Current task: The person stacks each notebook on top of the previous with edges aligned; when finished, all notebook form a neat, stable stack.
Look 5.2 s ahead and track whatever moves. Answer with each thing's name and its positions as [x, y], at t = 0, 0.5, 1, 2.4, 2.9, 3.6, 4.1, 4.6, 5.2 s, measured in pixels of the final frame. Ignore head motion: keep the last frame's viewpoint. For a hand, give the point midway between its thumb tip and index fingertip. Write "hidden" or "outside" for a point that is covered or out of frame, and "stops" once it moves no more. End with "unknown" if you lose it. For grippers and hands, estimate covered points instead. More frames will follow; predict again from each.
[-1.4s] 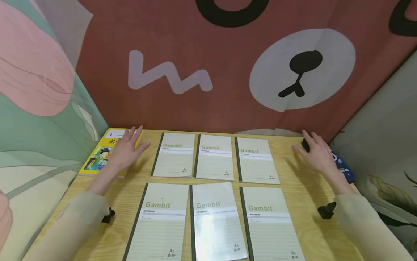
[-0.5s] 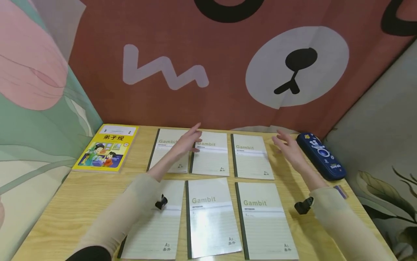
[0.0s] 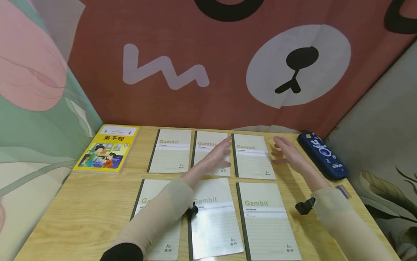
white Gambit notebook: [253, 156] [253, 155] [253, 150] [211, 152] [210, 152] [211, 153] [210, 153] [211, 159] [211, 159]
left hand: [232, 140] [234, 142] [237, 146] [197, 153] [197, 154] [197, 155] [198, 154] [179, 132] [157, 131]
right hand: [277, 137] [273, 144] [268, 147] [229, 149] [228, 150] [228, 153] [229, 155] [226, 136] [191, 132]

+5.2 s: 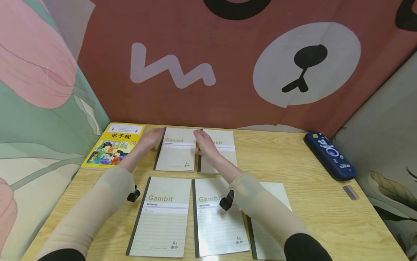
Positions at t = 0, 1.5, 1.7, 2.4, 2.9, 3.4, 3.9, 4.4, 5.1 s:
white Gambit notebook: [176, 149] [207, 143] [216, 145] [218, 148] stops
left hand: [163, 129] [191, 135] [200, 137] [203, 141] [203, 142] [203, 143] [202, 143] [202, 144] [219, 146]
right hand: [197, 131] [225, 138] [233, 140] [236, 145] [236, 146] [236, 147] [235, 147] [235, 148] [260, 148]

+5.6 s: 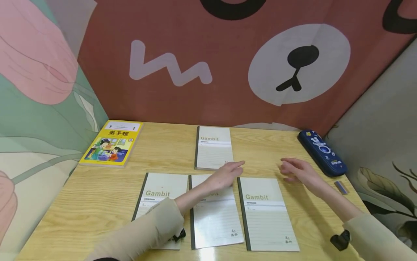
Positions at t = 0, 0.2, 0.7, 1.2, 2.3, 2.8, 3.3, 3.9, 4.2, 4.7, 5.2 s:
white Gambit notebook: [267, 212] [267, 212] [267, 212] [267, 197] [225, 140] [214, 140] [214, 144] stops
left hand: [245, 164] [251, 169] [248, 169] [250, 170] [209, 126] [200, 130] [200, 133] [202, 139] stops
right hand: [284, 161] [287, 164] [284, 172] [289, 171] [247, 123] [236, 130] [234, 133] stops

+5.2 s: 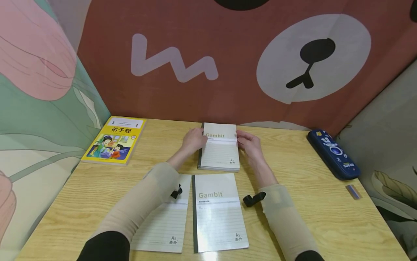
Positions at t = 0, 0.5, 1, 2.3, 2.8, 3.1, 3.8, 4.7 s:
white Gambit notebook: [219, 211] [219, 211] [219, 211] [220, 211] [220, 203] [219, 186] [221, 141] [220, 143]
left hand: [206, 135] [205, 137] [196, 131] [194, 171] [202, 180] [202, 164] [202, 129] [204, 130]
right hand: [240, 134] [239, 136] [246, 136] [243, 175] [240, 177] [244, 164] [243, 132] [242, 136]

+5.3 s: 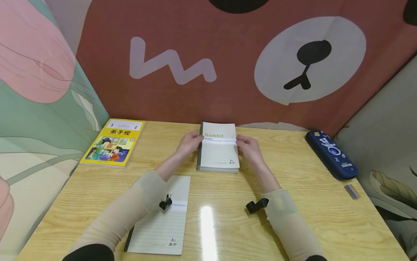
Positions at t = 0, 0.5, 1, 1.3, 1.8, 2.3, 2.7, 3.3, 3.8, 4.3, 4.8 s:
white Gambit notebook: [218, 145] [218, 145] [218, 146] [219, 146] [228, 146] stops
right hand: [239, 138] [238, 139] [239, 139] [239, 139] [242, 136] [222, 149] [198, 179] [189, 188] [189, 190] [186, 192] [183, 195]

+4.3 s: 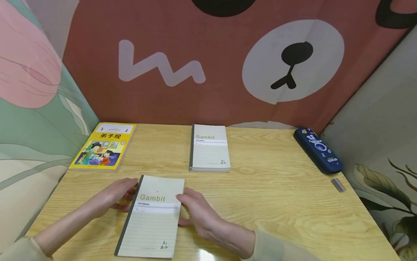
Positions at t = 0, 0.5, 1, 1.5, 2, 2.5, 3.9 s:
white Gambit notebook: [152, 215] [149, 214] [156, 193] [183, 149] [203, 136] [208, 138] [210, 143]
left hand: [138, 184] [139, 182] [146, 160] [165, 131] [185, 127] [190, 132] [194, 137]
right hand: [177, 192] [174, 196] [187, 174] [213, 139] [232, 131] [233, 133] [230, 136]

